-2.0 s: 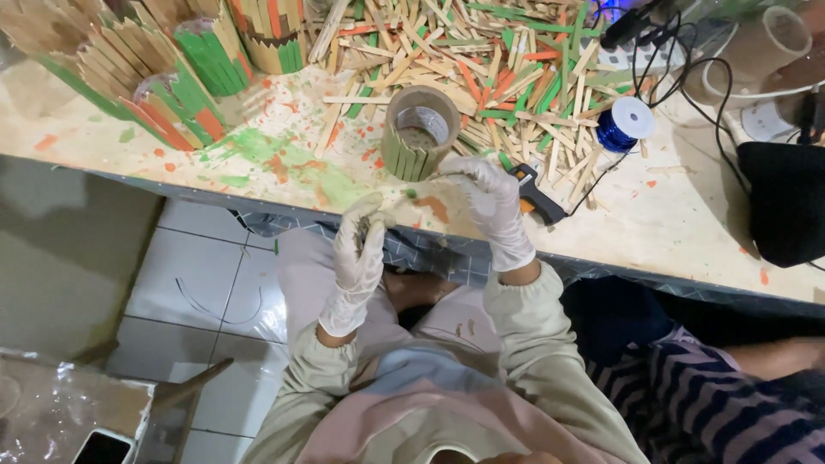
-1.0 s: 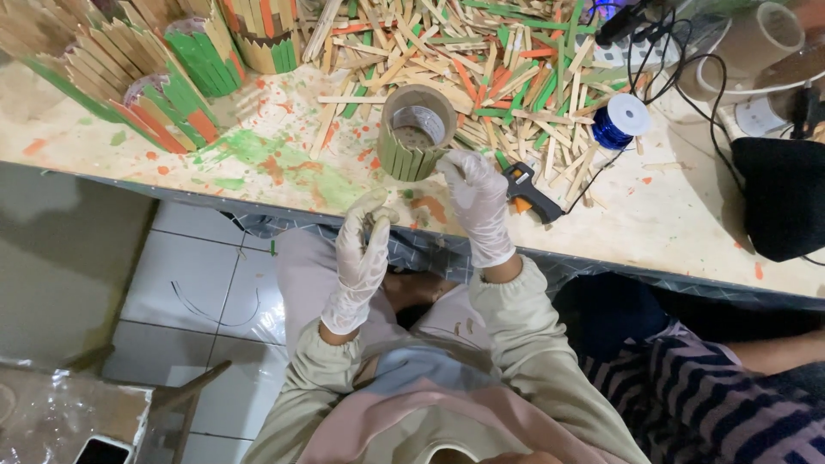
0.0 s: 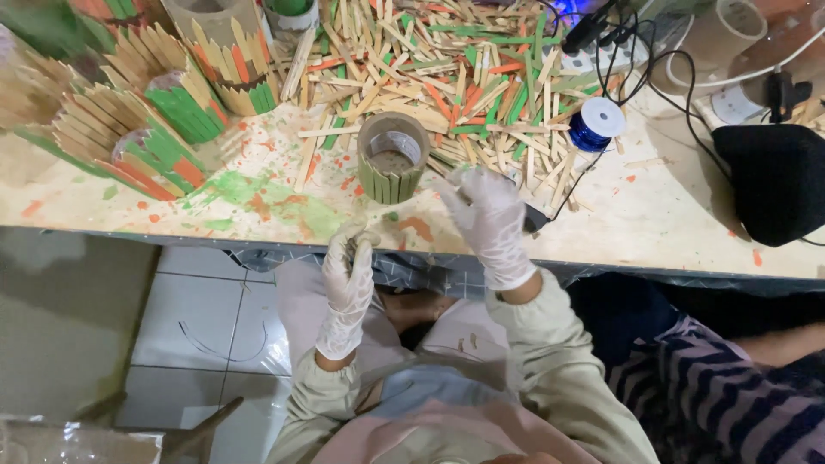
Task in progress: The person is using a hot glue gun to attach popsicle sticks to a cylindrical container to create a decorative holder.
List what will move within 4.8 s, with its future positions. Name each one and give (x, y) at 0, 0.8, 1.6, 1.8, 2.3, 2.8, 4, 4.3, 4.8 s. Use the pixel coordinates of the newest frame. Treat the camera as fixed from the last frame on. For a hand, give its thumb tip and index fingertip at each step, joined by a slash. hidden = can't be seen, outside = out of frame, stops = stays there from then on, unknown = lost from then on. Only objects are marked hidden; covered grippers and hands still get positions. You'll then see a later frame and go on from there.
black hot glue gun: (532, 215) (532, 215) (532, 215) (532, 215) (524, 194) stops
olive and plain popsicle stick: hidden hidden (474, 234) (440, 215) (449, 214) (454, 222) (460, 214) stops
left hand: (367, 241)/(364, 225) (376, 243)/(377, 228) (450, 247)/(454, 260) (424, 231)/(427, 248) (425, 230)/(420, 251) (437, 235)/(433, 254) (432, 238)/(438, 256) (431, 246)/(432, 267) (411, 227)/(359, 210)
right hand: (436, 187)/(454, 189) (527, 59)/(504, 60) (496, 216)/(486, 195) (502, 221)/(535, 172) (507, 215)/(542, 191) (502, 214)/(542, 189) (509, 208)/(545, 184) (451, 249)/(443, 242) (471, 219)/(465, 223)

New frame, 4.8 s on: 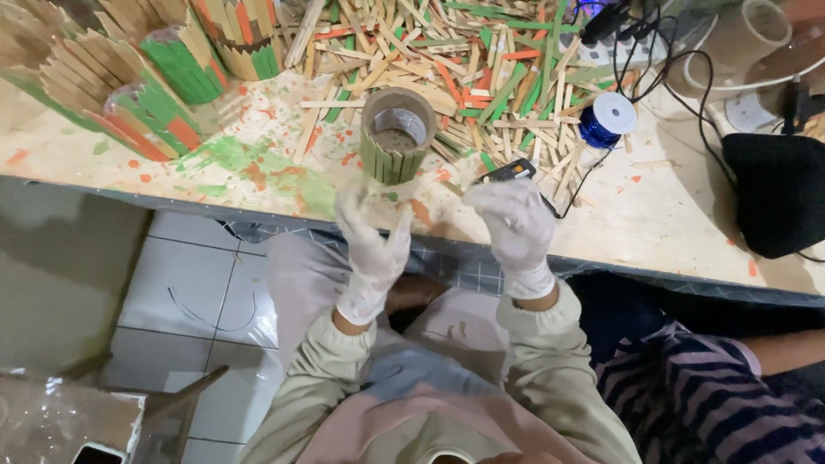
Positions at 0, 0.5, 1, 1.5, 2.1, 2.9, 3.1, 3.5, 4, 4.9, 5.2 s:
black hot glue gun: (516, 174) (516, 174) (516, 174) (516, 174) (516, 174) (516, 174) (516, 174) (516, 174) (516, 174) (537, 175) (536, 177)
cardboard cylinder with olive sticks: (396, 135) (396, 135) (398, 129) (400, 128) (393, 128) (397, 117) (400, 124) stops
olive and plain popsicle stick: (459, 192) (425, 164) (427, 149) (429, 149) hidden hidden hidden hidden hidden hidden hidden
olive and plain popsicle stick: hidden hidden hidden hidden hidden hidden hidden hidden (492, 205) (460, 193) (462, 198)
left hand: (411, 204)/(359, 181) (418, 169)/(355, 120) (416, 177)/(353, 134) (422, 171)/(355, 113) (426, 167)/(352, 128) (436, 167)/(373, 100) (427, 176)/(361, 89) (375, 155)/(324, 89) (464, 247)/(458, 260) (445, 217)/(431, 226) (448, 222)/(434, 231)
right hand: (473, 200)/(467, 203) (436, 158)/(433, 156) (437, 146)/(435, 141) (436, 148)/(439, 141) (460, 114)/(452, 105) (416, 144)/(423, 129) (475, 103)/(474, 89) (528, 97)/(509, 78) (485, 228)/(474, 230) (516, 194)/(559, 170) (518, 200)/(561, 175)

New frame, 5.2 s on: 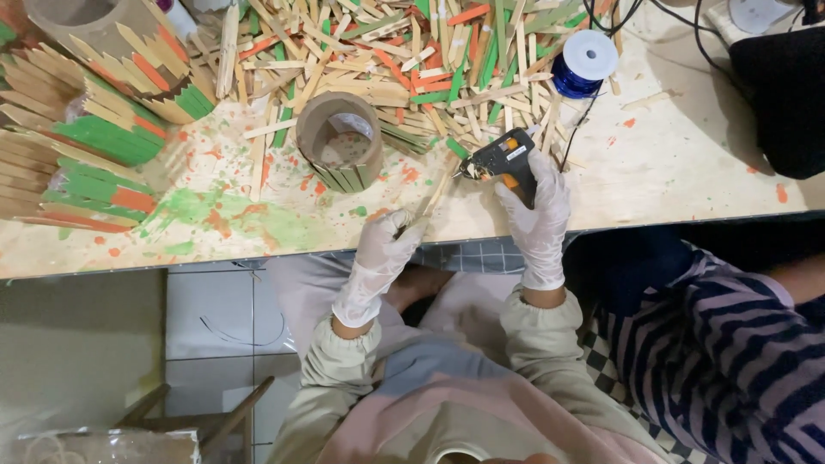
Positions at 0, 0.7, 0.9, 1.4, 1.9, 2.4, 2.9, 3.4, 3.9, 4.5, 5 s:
black hot glue gun: (505, 161) (515, 157) (517, 154) (496, 182) (504, 179) stops
olive and plain popsicle stick: (434, 196) (437, 197) (439, 187) (399, 202) (418, 218) (408, 206) (374, 180) (369, 160) (371, 157) hidden hidden
left hand: (425, 225)/(413, 237) (432, 229)/(420, 240) (424, 225)/(412, 238) (397, 241)/(405, 257) (410, 260)/(421, 278) (348, 261)/(377, 253) (313, 248)/(338, 243) (358, 200)/(280, 183) (331, 159)/(298, 149) (387, 160)/(289, 137) (389, 160)/(286, 133)
right hand: (493, 188)/(533, 153) (507, 179)/(544, 150) (504, 175)/(549, 146) (492, 203)/(518, 163) (438, 268)/(415, 269) (426, 203)/(401, 203) (385, 173)/(373, 173) (376, 163)/(371, 151) (375, 158)/(375, 150) (380, 152)/(355, 115) (373, 155)/(361, 123)

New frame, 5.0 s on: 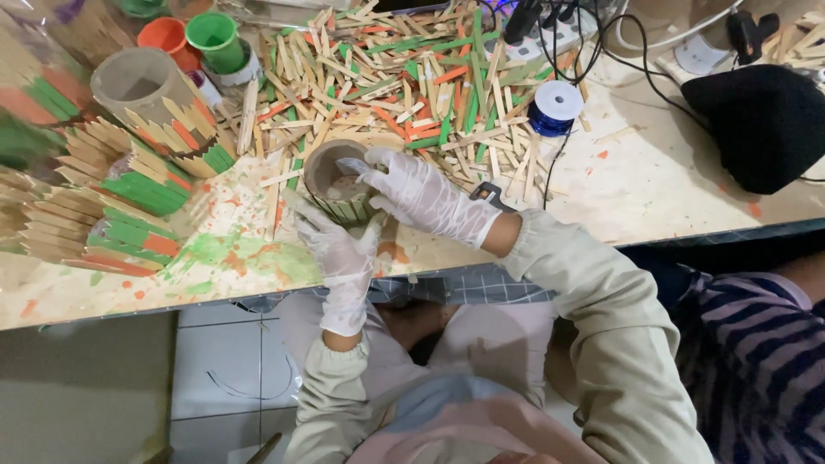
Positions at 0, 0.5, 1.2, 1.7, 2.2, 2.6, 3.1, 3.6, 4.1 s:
green and plain popsicle stick: hidden hidden (491, 92) (519, 80) (538, 90) (472, 239) (594, 211) (518, 218) (400, 246)
green popsicle stick: hidden hidden hidden (518, 118) (531, 130) stops
olive green popsicle stick: hidden hidden hidden hidden hidden (457, 216) (517, 182) stops
left hand: (388, 205)/(297, 186) (388, 229)/(307, 207) (369, 237)/(292, 218) (350, 244)/(296, 226) (396, 276)/(386, 256) (489, 254)/(474, 224) (497, 200)/(435, 139) (465, 276)/(455, 246) (404, 272)/(417, 276)
right hand: (374, 201)/(362, 174) (410, 165)/(415, 133) (497, 113)/(505, 112) (548, 92)/(540, 99) (583, 103)/(584, 82) (520, 245)/(517, 227) (610, 234)/(623, 235) (543, 241)/(553, 234) (492, 239)/(516, 219)

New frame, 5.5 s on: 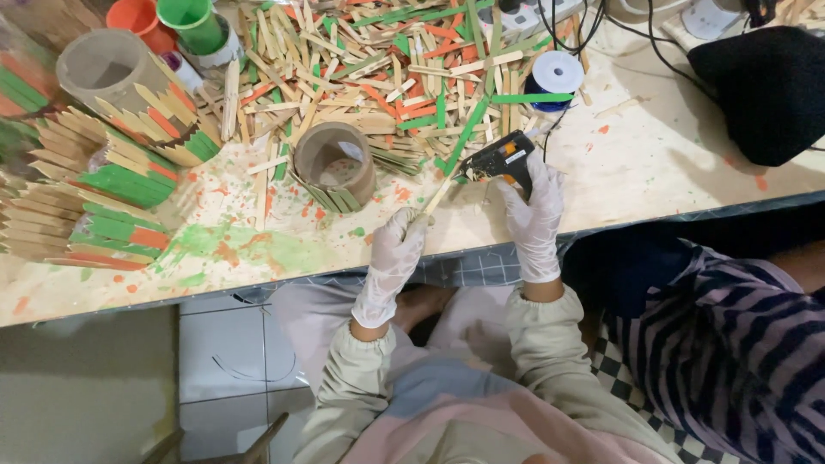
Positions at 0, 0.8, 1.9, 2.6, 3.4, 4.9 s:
black hot glue gun: (503, 160) (511, 156) (466, 186) stops
green and plain popsicle stick: (440, 193) (422, 184) (431, 219) (400, 219) (358, 197) (357, 192)
left hand: (422, 219)/(427, 228) (411, 216)/(420, 223) (346, 215)/(326, 185) (341, 189)/(342, 184) (346, 190)/(344, 181) (326, 229)/(279, 218)
right hand: (493, 181)/(530, 153) (496, 175)/(536, 147) (448, 240)/(452, 230) (410, 228)/(413, 222) (357, 200)/(348, 194) (487, 108)/(473, 97)

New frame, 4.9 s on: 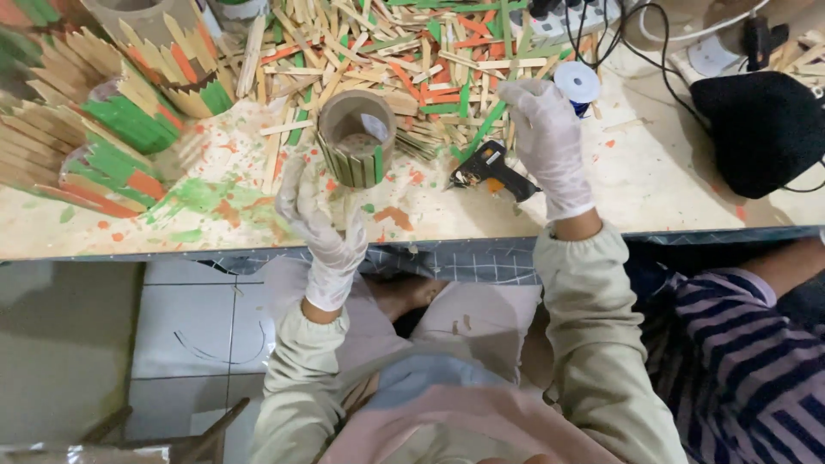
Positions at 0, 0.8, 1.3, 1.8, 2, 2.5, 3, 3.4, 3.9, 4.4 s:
green and plain popsicle stick: (487, 126) (469, 172) (465, 198) (456, 223) (451, 226) (409, 217) (422, 217) (430, 216) (434, 216) (418, 217)
green popsicle stick: hidden (497, 169) (464, 200) (475, 220) (473, 223) (482, 115) stops
left hand: (345, 194)/(304, 174) (443, 210)/(442, 189) (437, 223)/(443, 224) (433, 249)/(438, 256) (426, 254)/(430, 262) (399, 253)/(407, 254) (417, 244)/(421, 259) (424, 246)/(429, 259) (419, 251)/(426, 265) (407, 257)/(417, 270)
right hand: (514, 100)/(504, 86) (508, 144)/(502, 143) (454, 241)/(476, 172) (441, 256)/(447, 201) (468, 225)/(462, 214) (494, 170)/(523, 138) (480, 192)/(514, 162) (483, 193)/(516, 164) (491, 190)/(524, 165) (487, 196)/(516, 167)

